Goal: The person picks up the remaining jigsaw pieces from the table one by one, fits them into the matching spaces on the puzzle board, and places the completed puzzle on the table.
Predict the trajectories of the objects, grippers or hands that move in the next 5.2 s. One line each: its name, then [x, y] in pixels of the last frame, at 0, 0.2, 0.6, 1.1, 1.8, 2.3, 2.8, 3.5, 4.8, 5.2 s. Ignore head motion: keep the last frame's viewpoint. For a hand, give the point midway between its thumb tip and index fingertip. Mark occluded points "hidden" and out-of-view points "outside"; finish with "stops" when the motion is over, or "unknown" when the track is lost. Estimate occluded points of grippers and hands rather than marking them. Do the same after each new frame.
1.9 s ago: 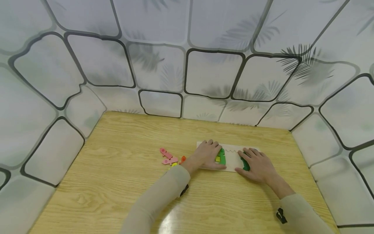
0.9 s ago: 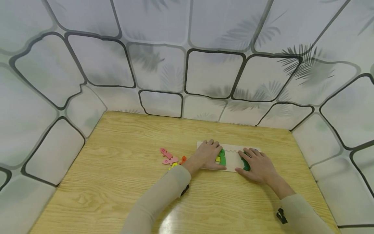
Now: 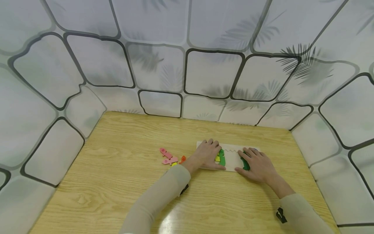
left hand: [222, 158] [223, 158] [222, 158] [223, 158] [221, 155] [216, 152] [211, 150] [201, 150] [182, 159] [178, 165]

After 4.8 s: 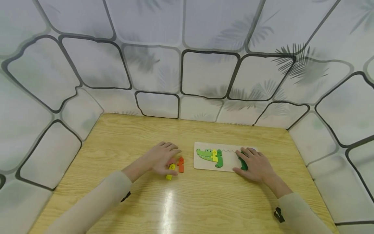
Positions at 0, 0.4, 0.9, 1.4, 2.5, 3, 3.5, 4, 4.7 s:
yellow puzzle piece: [171, 172] [171, 172] [171, 172] [171, 172] [171, 173] [171, 174] [171, 174] [171, 174] [180, 174]
left hand: [180, 161] [176, 166] [173, 171] [173, 171] [174, 173] [175, 173] [174, 173] [174, 173] [182, 174]

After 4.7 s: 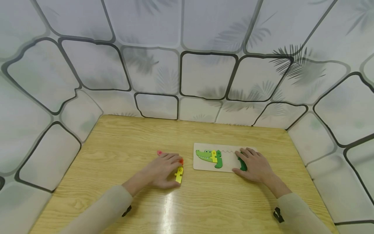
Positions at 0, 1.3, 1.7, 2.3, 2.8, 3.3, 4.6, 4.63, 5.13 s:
yellow puzzle piece: [179, 174] [197, 167] [204, 165] [213, 163] [216, 161] [220, 158] [224, 156] stops
left hand: [181, 174] [199, 166] [205, 165] [213, 162] [218, 161] [221, 158] [225, 156] stops

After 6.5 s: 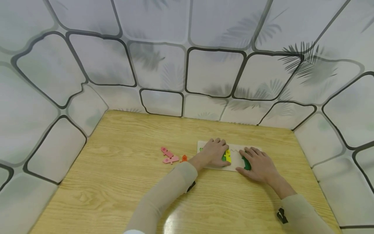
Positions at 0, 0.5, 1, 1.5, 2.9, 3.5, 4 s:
left hand: [229, 155] [229, 156] [229, 156] [229, 156] [223, 154] [216, 150] [209, 150]

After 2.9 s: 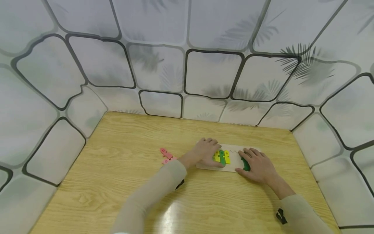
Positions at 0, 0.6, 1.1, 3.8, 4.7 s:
left hand: [222, 155] [215, 151] [209, 151] [184, 163] [184, 163]

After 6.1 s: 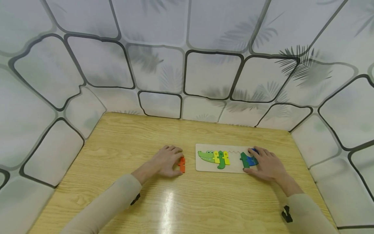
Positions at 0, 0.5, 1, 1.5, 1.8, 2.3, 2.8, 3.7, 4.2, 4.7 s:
orange puzzle piece: [182, 165] [182, 165] [183, 165] [186, 164] [189, 162] [197, 159] [207, 158] [217, 157] [221, 158] [224, 157]
right hand: [247, 159] [251, 159] [255, 160] stops

